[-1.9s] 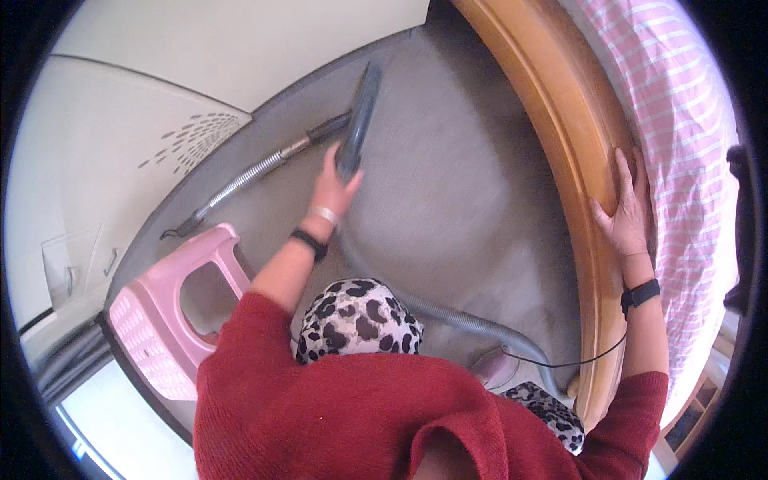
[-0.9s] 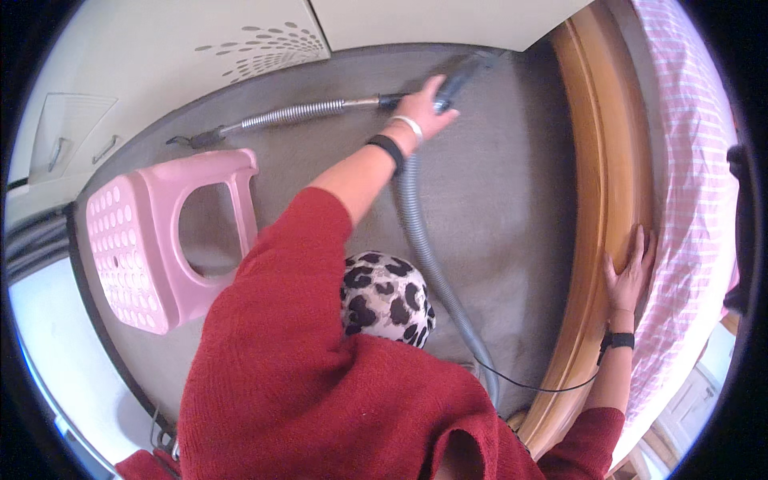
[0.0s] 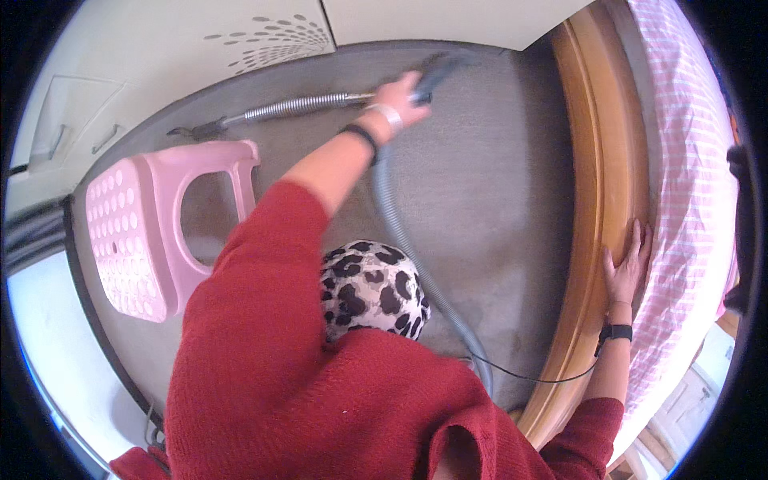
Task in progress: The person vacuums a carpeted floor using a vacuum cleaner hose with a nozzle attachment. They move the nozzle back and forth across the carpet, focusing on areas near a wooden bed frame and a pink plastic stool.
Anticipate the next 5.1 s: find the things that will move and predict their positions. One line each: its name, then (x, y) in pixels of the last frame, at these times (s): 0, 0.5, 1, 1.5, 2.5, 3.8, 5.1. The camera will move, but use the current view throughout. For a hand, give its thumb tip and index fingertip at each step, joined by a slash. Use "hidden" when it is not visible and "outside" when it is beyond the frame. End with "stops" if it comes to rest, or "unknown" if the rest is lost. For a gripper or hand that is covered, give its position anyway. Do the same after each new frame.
gray vacuum hose with curved nozzle: (426, 86) (407, 129) (344, 128) (296, 177) (314, 178) (353, 174) (372, 162)
left hand: (421, 111)/(412, 79) (402, 154)/(392, 121) (354, 154)/(335, 129) (308, 201)/(280, 163) (324, 195)/(307, 149) (356, 194)/(346, 148) (367, 193)/(362, 146)

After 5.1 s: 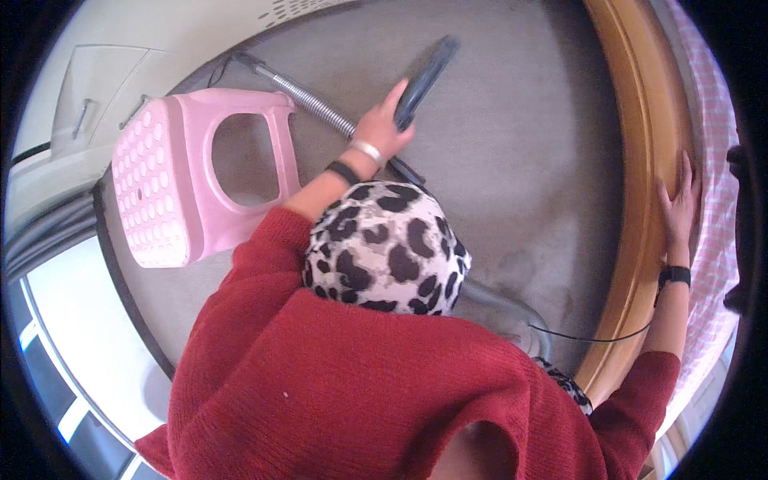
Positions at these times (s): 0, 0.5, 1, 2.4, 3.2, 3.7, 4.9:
gray vacuum hose with curved nozzle: (408, 104) (409, 96) (490, 72) (487, 89) (467, 184) (489, 148) (531, 101)
left hand: (405, 137)/(395, 88) (413, 122)/(394, 78) (467, 104)/(478, 91) unknown
right hand: (665, 176)/(685, 152) (653, 159)/(673, 130) (466, 108)/(512, 82) (473, 112)/(499, 74) (457, 211)/(482, 168) (477, 175)/(504, 136) (515, 125)/(543, 94)

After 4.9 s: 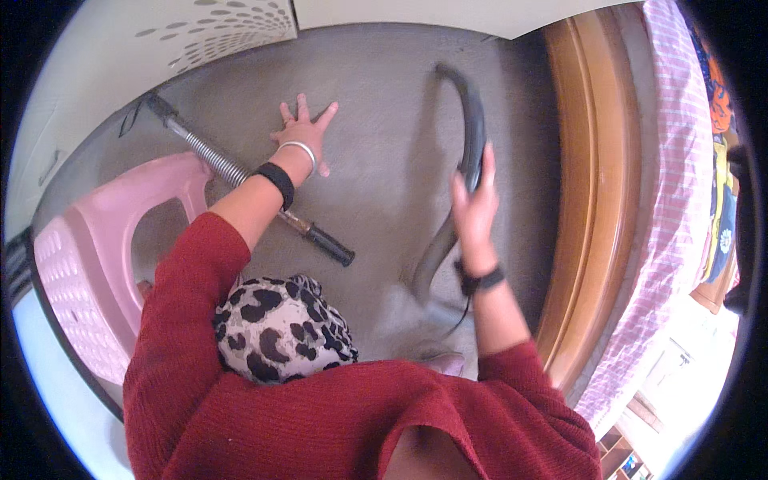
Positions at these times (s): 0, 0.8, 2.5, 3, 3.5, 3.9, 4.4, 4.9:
gray vacuum hose with curved nozzle: (472, 161) (508, 141) (504, 210) (473, 203) (471, 201) (502, 201) (499, 268) (473, 295)
right hand: (451, 185)/(486, 155) (486, 157)/(525, 138) (483, 224)/(521, 202) (455, 219)/(494, 190) (450, 217)/(491, 190) (477, 222)/(516, 207) (476, 275)/(514, 267) (452, 295)/(496, 286)

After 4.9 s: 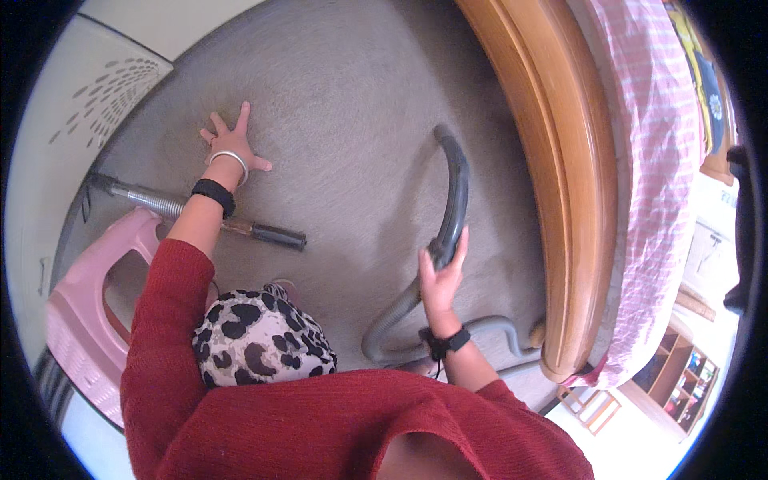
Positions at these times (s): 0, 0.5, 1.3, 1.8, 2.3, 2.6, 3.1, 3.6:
gray vacuum hose with curved nozzle: (449, 234) (457, 177) (457, 95) (467, 232) (453, 264) (463, 236) (472, 225) (483, 248)
right hand: (426, 242)/(471, 216) (438, 191)/(483, 162) (436, 122)/(475, 91) (442, 243)/(484, 225) (432, 272)/(478, 253) (443, 246)/(485, 226) (450, 240)/(489, 223) (457, 260)/(496, 252)

